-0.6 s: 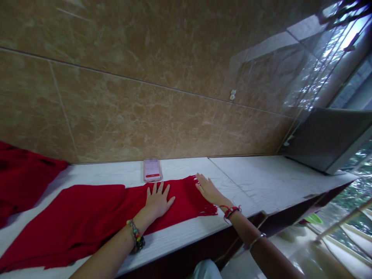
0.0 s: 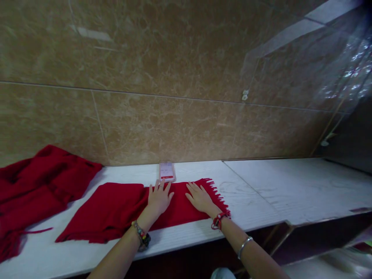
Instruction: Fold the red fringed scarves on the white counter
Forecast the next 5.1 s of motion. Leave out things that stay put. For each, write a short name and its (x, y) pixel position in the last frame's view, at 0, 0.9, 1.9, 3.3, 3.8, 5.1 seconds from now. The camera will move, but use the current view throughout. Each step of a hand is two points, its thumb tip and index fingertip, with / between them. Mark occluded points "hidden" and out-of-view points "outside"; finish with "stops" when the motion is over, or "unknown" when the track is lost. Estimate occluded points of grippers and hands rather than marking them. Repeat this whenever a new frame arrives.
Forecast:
red fringed scarf: (150, 209) (161, 205) (170, 204) stops
left hand: (170, 192)/(168, 184) (112, 191)/(108, 187) (160, 197)/(161, 186) (158, 228)/(162, 219) (153, 222)/(158, 220) (173, 203)/(171, 193)
right hand: (187, 195)/(187, 185) (192, 195)/(192, 186) (206, 193)/(203, 184) (197, 220)/(190, 215) (202, 218)/(197, 214) (181, 207)/(181, 194)

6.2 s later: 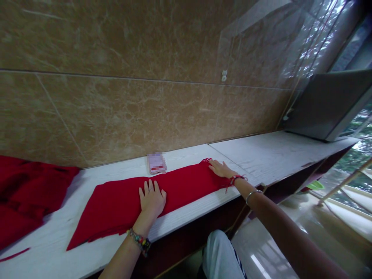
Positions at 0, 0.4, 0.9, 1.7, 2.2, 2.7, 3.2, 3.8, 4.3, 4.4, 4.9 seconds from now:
red fringed scarf: (163, 193) (163, 195) (169, 193) (185, 185) (192, 183) (199, 181) (199, 180) (193, 183) (180, 189) (178, 190) (169, 192)
right hand: (208, 166)/(206, 162) (173, 190)/(169, 180) (174, 191)/(170, 182) (194, 182)/(189, 174) (171, 187)/(168, 178) (172, 183)/(168, 174) (174, 182)/(170, 172) (174, 183)/(170, 174) (175, 183)/(172, 175) stops

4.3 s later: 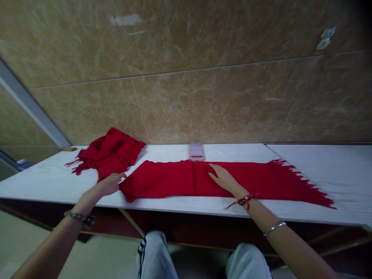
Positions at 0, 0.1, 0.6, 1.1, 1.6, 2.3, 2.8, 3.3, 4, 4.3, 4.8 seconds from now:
red fringed scarf: (215, 180) (213, 180) (204, 179) (202, 178) (198, 177) (201, 177) (202, 178) (198, 177) stops
left hand: (119, 181)/(127, 178) (129, 174)/(135, 169) (117, 168)/(117, 166) (156, 179)/(156, 170) (176, 177)/(176, 168) (188, 174)/(184, 165) (138, 172)/(137, 169) (139, 170)/(140, 166) (174, 186)/(178, 176) (177, 185)/(178, 173) (159, 185)/(163, 175)
right hand: (210, 173)/(209, 164) (210, 173)/(209, 165) (210, 173)/(208, 167) (211, 173)/(209, 167) (212, 174)/(210, 166) (233, 175)/(229, 166) (234, 175)/(230, 167) (234, 175)/(230, 167) (244, 177)/(237, 168) unknown

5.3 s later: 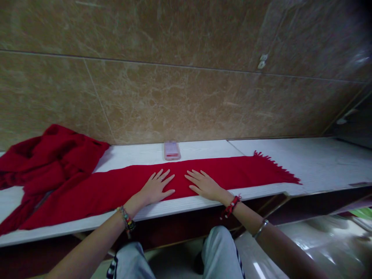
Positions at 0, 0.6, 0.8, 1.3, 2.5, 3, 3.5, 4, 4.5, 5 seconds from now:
left hand: (175, 191)/(175, 176) (173, 181)/(171, 169) (173, 181)/(171, 169) (206, 172)/(203, 161) (210, 176)/(208, 166) (211, 176)/(209, 166) (192, 189)/(193, 177) (165, 181)/(164, 172) (156, 181)/(154, 171) (140, 182)/(141, 171)
right hand: (189, 187)/(184, 177) (183, 181)/(181, 169) (217, 176)/(214, 166) (219, 172)/(215, 162) (248, 159)/(247, 154) (241, 160)/(239, 155) (221, 174)/(216, 165) (173, 182)/(171, 171) stops

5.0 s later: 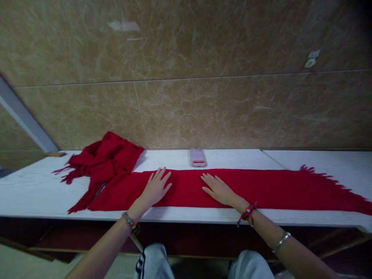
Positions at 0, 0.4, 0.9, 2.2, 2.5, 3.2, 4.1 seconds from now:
left hand: (170, 184)/(171, 174) (191, 185)/(190, 175) unknown
right hand: (203, 188)/(200, 177) (241, 180)/(240, 170) (251, 179)/(248, 169) (194, 190)/(191, 180) unknown

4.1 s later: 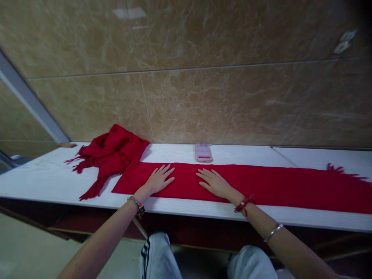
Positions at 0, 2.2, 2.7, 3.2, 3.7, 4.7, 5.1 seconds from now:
right hand: (200, 184)/(196, 174) (191, 180)/(190, 171) (224, 183)/(222, 172) (221, 180)/(218, 169) (306, 177)/(304, 171) (332, 183)/(328, 175) (345, 185)/(328, 177)

